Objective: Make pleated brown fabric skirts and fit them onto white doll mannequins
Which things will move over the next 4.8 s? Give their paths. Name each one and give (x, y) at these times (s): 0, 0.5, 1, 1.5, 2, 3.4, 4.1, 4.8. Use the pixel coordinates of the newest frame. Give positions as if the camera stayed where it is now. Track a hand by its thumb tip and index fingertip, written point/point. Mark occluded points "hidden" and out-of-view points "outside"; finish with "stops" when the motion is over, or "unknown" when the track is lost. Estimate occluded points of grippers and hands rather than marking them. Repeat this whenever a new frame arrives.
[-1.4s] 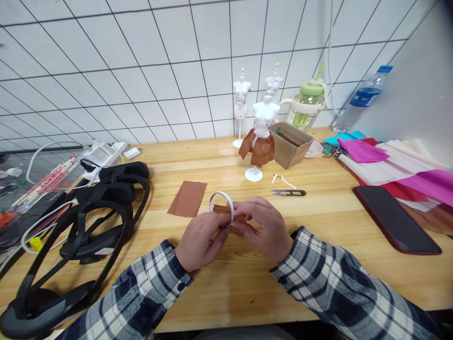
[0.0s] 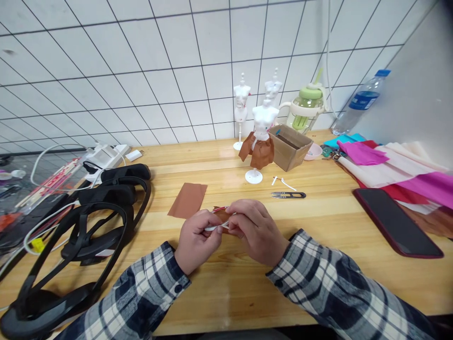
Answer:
white tape ring: (217, 221) (190, 193) stops
small white tape strip: hidden hidden hidden (236, 230) (229, 212) (228, 224) (229, 223) (232, 222)
left hand: (222, 224)/(218, 231) (195, 200)/(195, 196) (231, 221)/(233, 218) (232, 234)/(240, 235) (228, 224)/(239, 218) (228, 223)/(231, 226) (230, 224)/(232, 226) (228, 227)/(235, 228)
right hand: (232, 227)/(229, 232) (244, 207)/(244, 212) (238, 215)/(236, 217) (240, 215)/(236, 209) (236, 217)/(233, 216) (233, 224)/(228, 225) (233, 223)/(231, 224) (236, 221)/(236, 222)

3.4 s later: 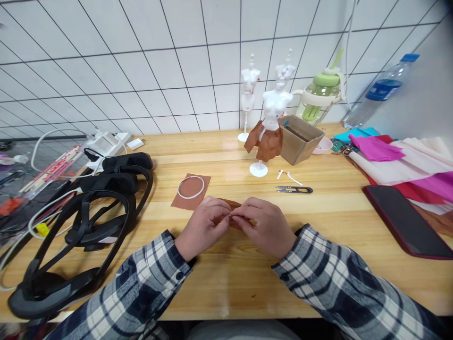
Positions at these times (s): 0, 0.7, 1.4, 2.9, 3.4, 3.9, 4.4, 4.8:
brown fabric piece with folded edge: (231, 210) (231, 210) (231, 210) (231, 210) (231, 210) (231, 210) (230, 214) (227, 224)
left hand: (231, 215)/(234, 218) (233, 216)/(235, 219) (231, 220)/(238, 221) (229, 222)/(237, 223) (228, 218)/(235, 215) (230, 221)/(238, 219) (226, 212)/(233, 207) (235, 225)/(237, 209)
right hand: (236, 216)/(231, 217) (236, 216)/(235, 217) (239, 214)/(239, 215) (290, 170)/(293, 166) (244, 204)/(240, 202) (236, 215)/(238, 218) (249, 208)/(246, 178) (244, 219)/(230, 191)

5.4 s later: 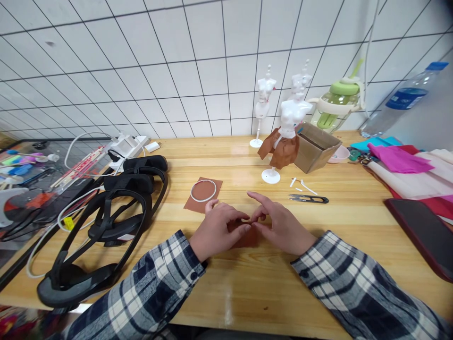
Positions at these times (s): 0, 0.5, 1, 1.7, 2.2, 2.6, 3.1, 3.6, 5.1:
left hand: (248, 225)/(249, 222) (242, 219)/(244, 220) (246, 220)/(248, 221) (242, 214)/(240, 218) (242, 214)/(241, 217) (246, 220)/(248, 220) (236, 217)/(238, 218) (236, 218)/(239, 220) (229, 221)/(235, 223)
right hand: (256, 223)/(247, 194) (255, 221)/(252, 221) (253, 220)/(250, 220) (258, 222)/(243, 217) (260, 214)/(249, 203) (253, 220)/(250, 221) (261, 215)/(254, 201) (259, 215)/(253, 216) (269, 217)/(254, 220)

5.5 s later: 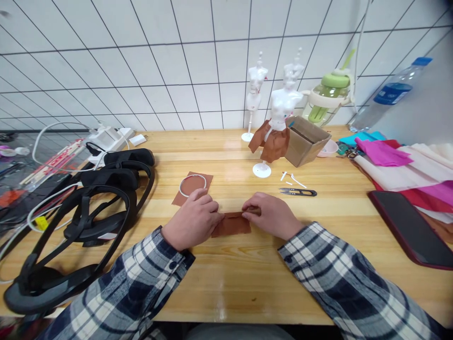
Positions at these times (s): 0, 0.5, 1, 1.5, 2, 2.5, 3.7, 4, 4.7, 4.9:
brown fabric piece with folded edge: (231, 225) (259, 163) (235, 206) stops
left hand: (220, 218)/(223, 219) (214, 200)/(217, 186) (228, 215)/(230, 214) (225, 211)/(225, 213) (223, 211)/(223, 212) (224, 214)/(223, 211) (223, 212)/(219, 212) (224, 209)/(218, 212) (222, 209)/(220, 205) (222, 209)/(226, 210)
right hand: (247, 212)/(245, 211) (266, 188)/(265, 190) (252, 215)/(249, 212) (246, 214)/(244, 210) (247, 214)/(245, 214) (248, 212)/(247, 214) (249, 209)/(251, 213) (250, 209)/(253, 214) (256, 207)/(252, 203) (248, 215)/(245, 215)

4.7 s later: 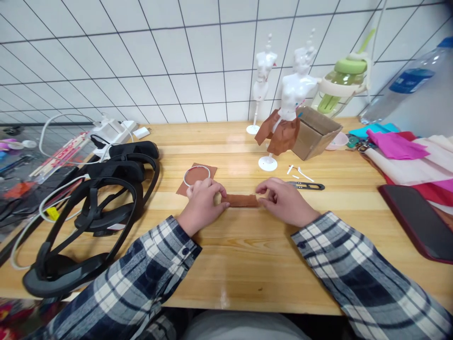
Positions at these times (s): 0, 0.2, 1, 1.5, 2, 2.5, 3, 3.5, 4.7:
brown fabric piece with folded edge: (241, 200) (239, 200) (243, 210) (242, 213) (242, 211) (241, 209) (240, 209) (238, 210) (235, 198)
left hand: (227, 202)/(225, 198) (227, 202)/(230, 203) (232, 211)/(231, 213) (234, 208)/(233, 208) (231, 207)/(233, 208) (225, 206)/(230, 207) (225, 205)/(229, 209) (220, 209)/(228, 212) (201, 183)/(204, 181)
right hand: (261, 200)/(257, 196) (254, 208)/(250, 208) (258, 205)/(254, 206) (254, 205)/(250, 207) (257, 203)/(251, 203) (261, 202)/(254, 204) (258, 203)/(252, 203) (266, 207)/(253, 210) (264, 205)/(251, 206)

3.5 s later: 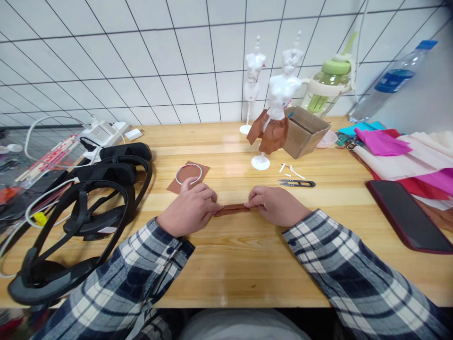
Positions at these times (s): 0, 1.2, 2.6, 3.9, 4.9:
white tape ring: (188, 175) (187, 170) (217, 191) (184, 178) (184, 178)
brown fabric piece with folded edge: (231, 209) (228, 197) (230, 193) stops
small white tape strip: hidden hidden hidden (237, 207) (235, 195)
left hand: (213, 209)/(222, 211) (194, 183)/(197, 181) (226, 209)/(230, 205) (236, 212)/(238, 207) (232, 203)/(238, 204)
right hand: (259, 205)/(246, 209) (256, 203)/(244, 205) (240, 201)/(239, 195) (240, 204)/(241, 206) (240, 204)/(235, 202)

